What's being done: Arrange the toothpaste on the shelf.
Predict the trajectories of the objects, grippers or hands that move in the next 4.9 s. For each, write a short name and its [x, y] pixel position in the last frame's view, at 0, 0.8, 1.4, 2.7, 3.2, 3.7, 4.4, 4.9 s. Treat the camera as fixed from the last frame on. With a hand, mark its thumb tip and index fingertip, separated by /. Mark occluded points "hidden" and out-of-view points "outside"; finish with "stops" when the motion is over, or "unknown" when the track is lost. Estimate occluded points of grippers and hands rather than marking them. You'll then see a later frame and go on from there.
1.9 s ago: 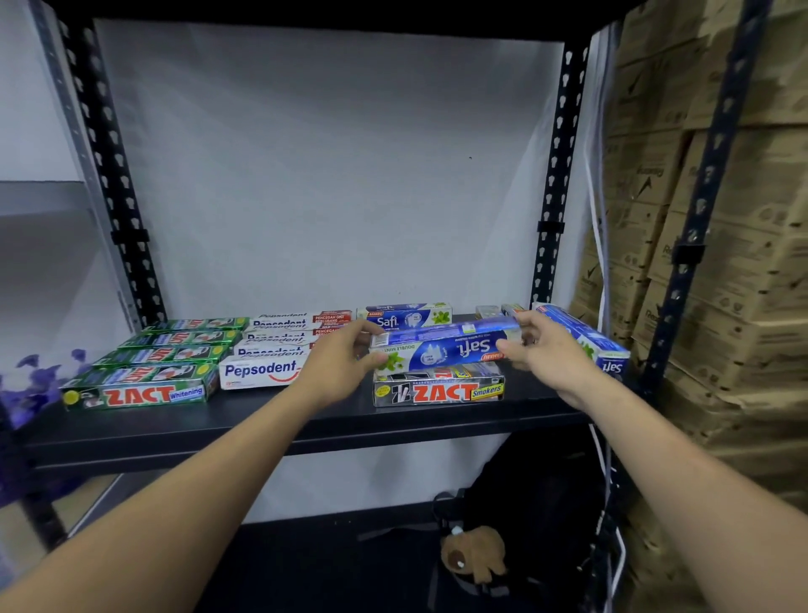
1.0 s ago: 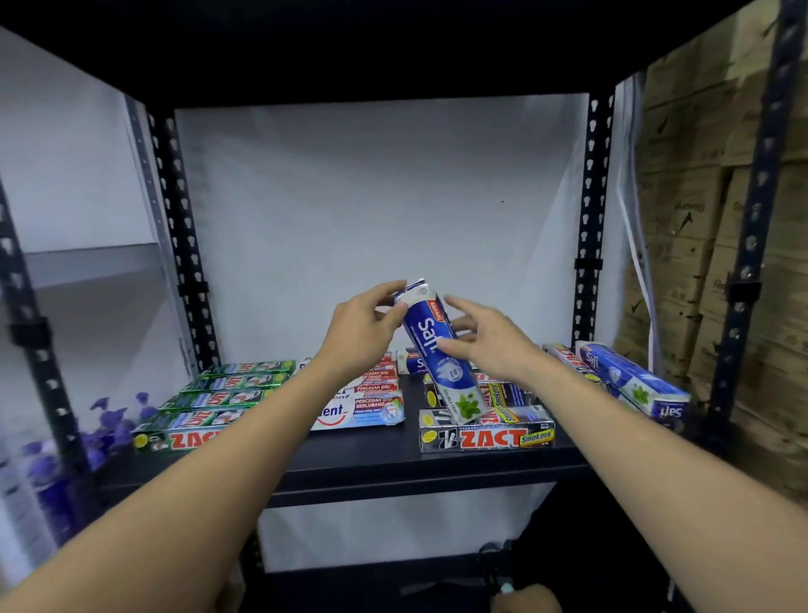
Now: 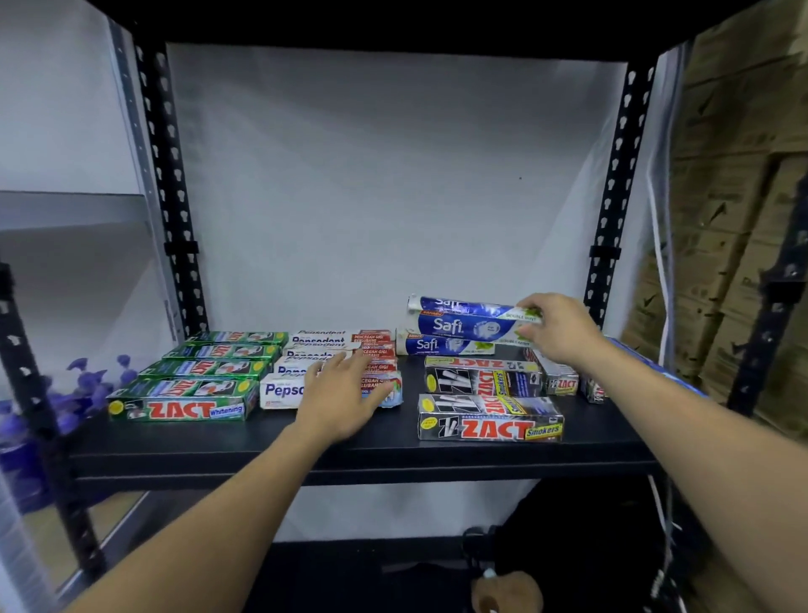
blue Safi toothpaste box: [471, 321] [450, 353] stops
blue Safi toothpaste box: [650, 367] [650, 367] [650, 367] [618, 356] [625, 365] [585, 344] [483, 393] [487, 393]
left hand: [390, 380]/[371, 355] [376, 388]/[365, 367] [376, 389]/[365, 371] [387, 388]/[376, 370] [401, 387]/[393, 373] [399, 386]/[392, 370] [424, 381]/[413, 361] [437, 380]/[423, 367]
right hand: [520, 328]/[521, 308] [494, 349]/[488, 336] [482, 355]/[490, 336] [607, 363]/[607, 348] [642, 393]/[654, 361] [609, 357]/[618, 338] [526, 410]/[509, 368] [539, 422]/[532, 364]

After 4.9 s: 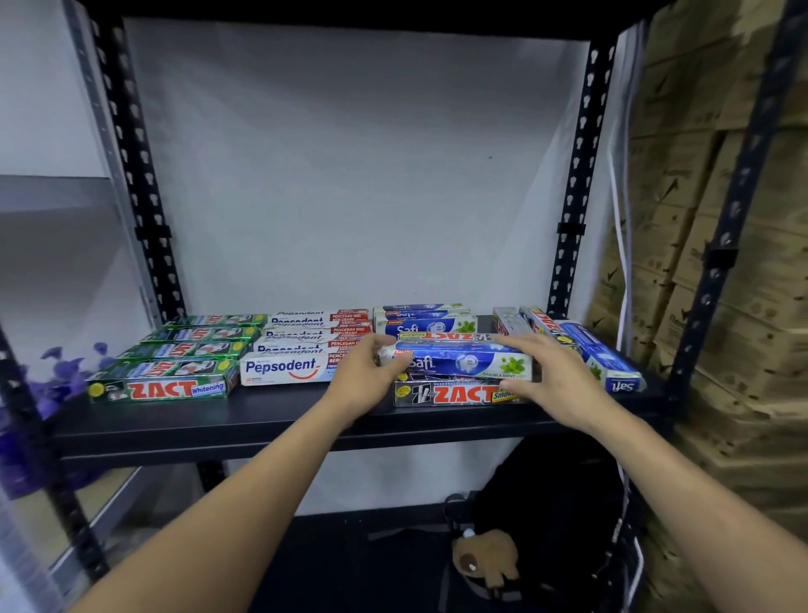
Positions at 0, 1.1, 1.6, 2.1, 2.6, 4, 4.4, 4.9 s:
blue Safi toothpaste box: [457, 361] [454, 357] [452, 361] [477, 368] [498, 362] [437, 315] [391, 322] [418, 302]
left hand: [409, 350]/[397, 340] [395, 367]/[389, 335] [414, 385]/[398, 350] [480, 391]/[466, 356] [499, 380]/[500, 357] [439, 300]/[425, 264] [374, 308]/[366, 275] [370, 304]/[360, 271]
right hand: [502, 384]/[497, 332] [498, 366]/[514, 320] [478, 367]/[491, 337] [495, 376]/[487, 357] [525, 400]/[535, 363] [454, 294]/[454, 258] [424, 358]/[427, 323] [458, 307]/[454, 289]

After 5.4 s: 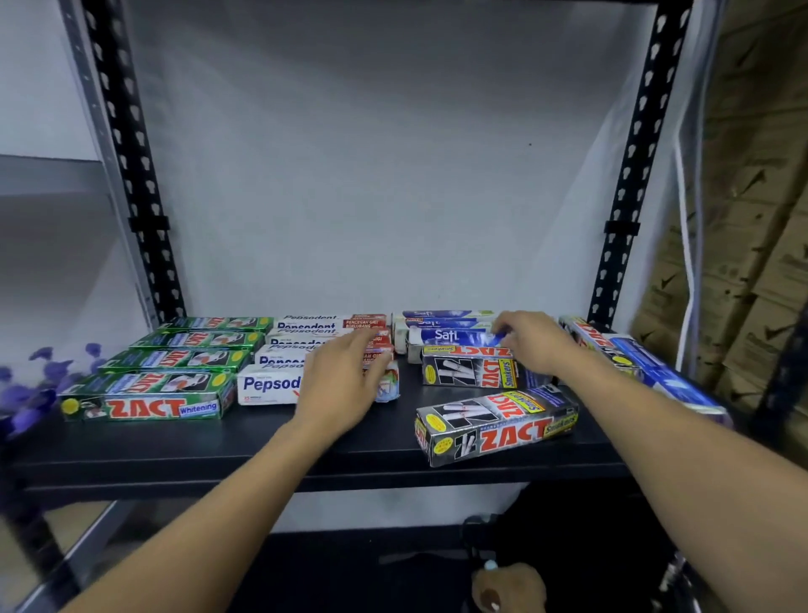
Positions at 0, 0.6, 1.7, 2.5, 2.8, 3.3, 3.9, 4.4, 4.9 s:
blue Safi toothpaste box: [460, 339] [452, 344] [449, 351] [453, 352] [455, 350] [462, 355] stops
silver Zact Smokers toothpaste box: [497, 425] [497, 425] [497, 425] [497, 425] [497, 425] [497, 425] [537, 322] [561, 327] [579, 347]
silver Zact Smokers toothpaste box: [484, 367] [484, 367] [484, 367] [484, 367] [484, 367] [484, 367] [484, 367] [484, 367] [481, 383]
left hand: [385, 353]/[374, 335] [368, 379]/[367, 361] [363, 380]/[363, 364] [355, 390]/[365, 364] [355, 390]/[366, 362] [355, 390]/[364, 363] [369, 393]/[374, 369] stops
right hand: [507, 340]/[495, 332] [473, 346]/[474, 334] [432, 365]/[443, 348] [460, 353]/[476, 339] [464, 356]/[474, 342] [480, 385]/[475, 363] [544, 343]/[557, 304] [569, 340]/[572, 324] [507, 398]/[513, 357]

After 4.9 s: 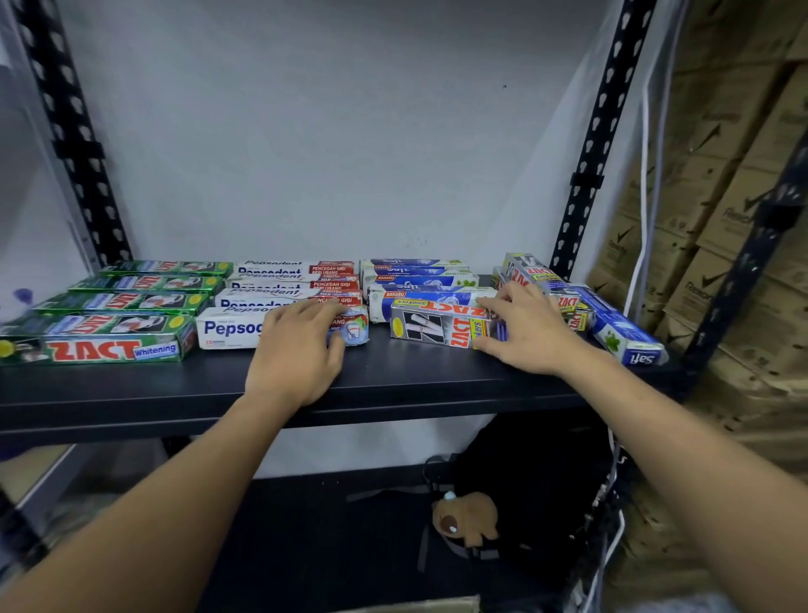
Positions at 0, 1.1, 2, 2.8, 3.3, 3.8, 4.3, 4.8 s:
blue Safi toothpaste box: [615, 326] hidden [620, 330] [649, 398] [507, 381] [458, 340] [457, 322] [443, 317]
silver Zact Smokers toothpaste box: [448, 324] [543, 256] [553, 261] stops
right hand: [473, 338]/[479, 300] [540, 278]/[575, 240] [622, 355]/[646, 331] [684, 445]/[705, 421] [553, 419]/[557, 394] [519, 353]/[505, 334] [530, 301]/[520, 319] [528, 300]/[520, 330]

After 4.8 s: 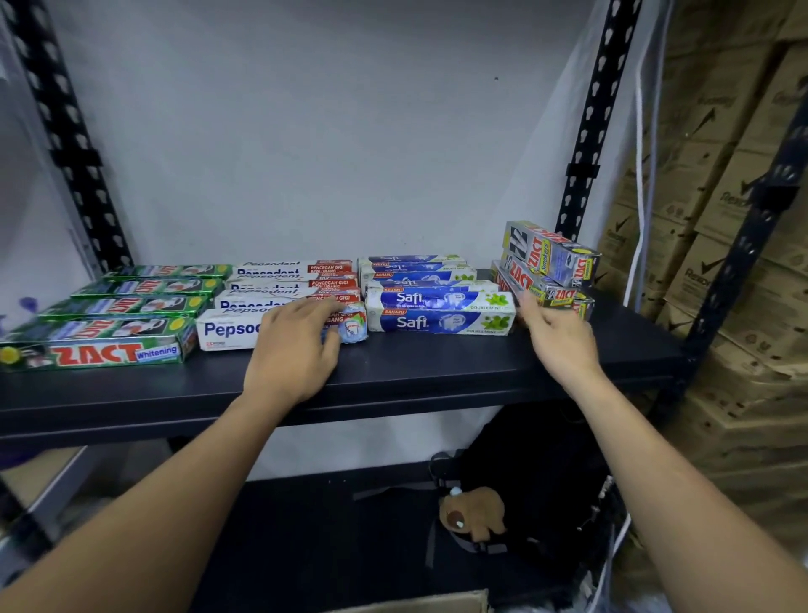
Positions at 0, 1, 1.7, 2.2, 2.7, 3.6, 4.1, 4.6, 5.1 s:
blue Safi toothpaste box: [429, 287] [429, 287] [429, 287] [429, 287] [433, 290] [433, 289] [439, 288] [448, 285] [448, 285]
left hand: [333, 330]/[341, 309] [380, 313]/[364, 278] [373, 315]/[364, 280] [422, 270]/[422, 270] [458, 286]/[453, 276] [452, 284]/[449, 274] [453, 283]/[453, 274] [435, 299]/[426, 295] [425, 302]/[421, 291]
right hand: [525, 292]/[518, 322] [507, 307]/[513, 305] [510, 310]/[509, 310] [515, 313]/[515, 280] [516, 313]/[520, 282] [516, 311]/[518, 279] [515, 311]/[519, 279] [517, 313]/[525, 282] [518, 315]/[521, 287]

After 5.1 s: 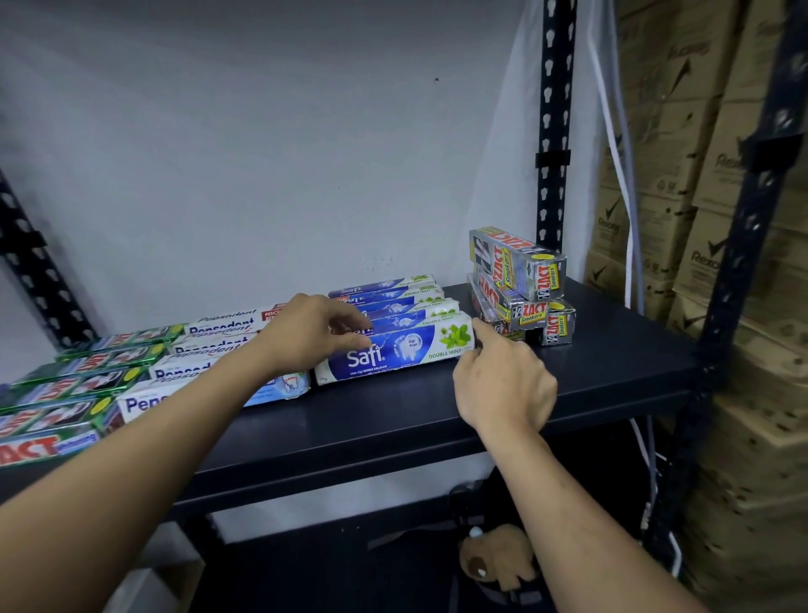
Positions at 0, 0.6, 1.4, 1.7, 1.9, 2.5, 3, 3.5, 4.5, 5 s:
silver Zact Smokers toothpaste box: [509, 300] [509, 300] [539, 304] [542, 307] [562, 290] [570, 300] [561, 327] [573, 331] stops
silver Zact Smokers toothpaste box: [515, 262] [515, 262] [552, 268] [570, 266] [602, 248] [595, 253] [581, 293] [596, 309] hidden hidden
silver Zact Smokers toothpaste box: [496, 320] [496, 320] [496, 320] [496, 320] [496, 320] [496, 320] [496, 320] [496, 320] [496, 278] [499, 277]
silver Zact Smokers toothpaste box: [550, 321] hidden hidden [615, 359] [637, 345] [637, 345] [637, 345] [637, 345] hidden hidden
left hand: [370, 342]/[369, 328] [466, 362]/[442, 321] [488, 353]/[456, 316] [487, 353]/[457, 317] [486, 353]/[456, 319] [486, 356]/[456, 321] [486, 357]/[458, 323] [488, 358]/[477, 323] [478, 274]/[477, 276] [485, 277]/[483, 277]
right hand: [478, 343]/[480, 308] [530, 327]/[525, 291] [556, 309]/[576, 248] [577, 309]/[603, 253] [605, 290]/[638, 237] [596, 305]/[631, 238] [566, 297]/[598, 269] [560, 305]/[543, 268] [558, 306]/[550, 295] [556, 305]/[541, 278]

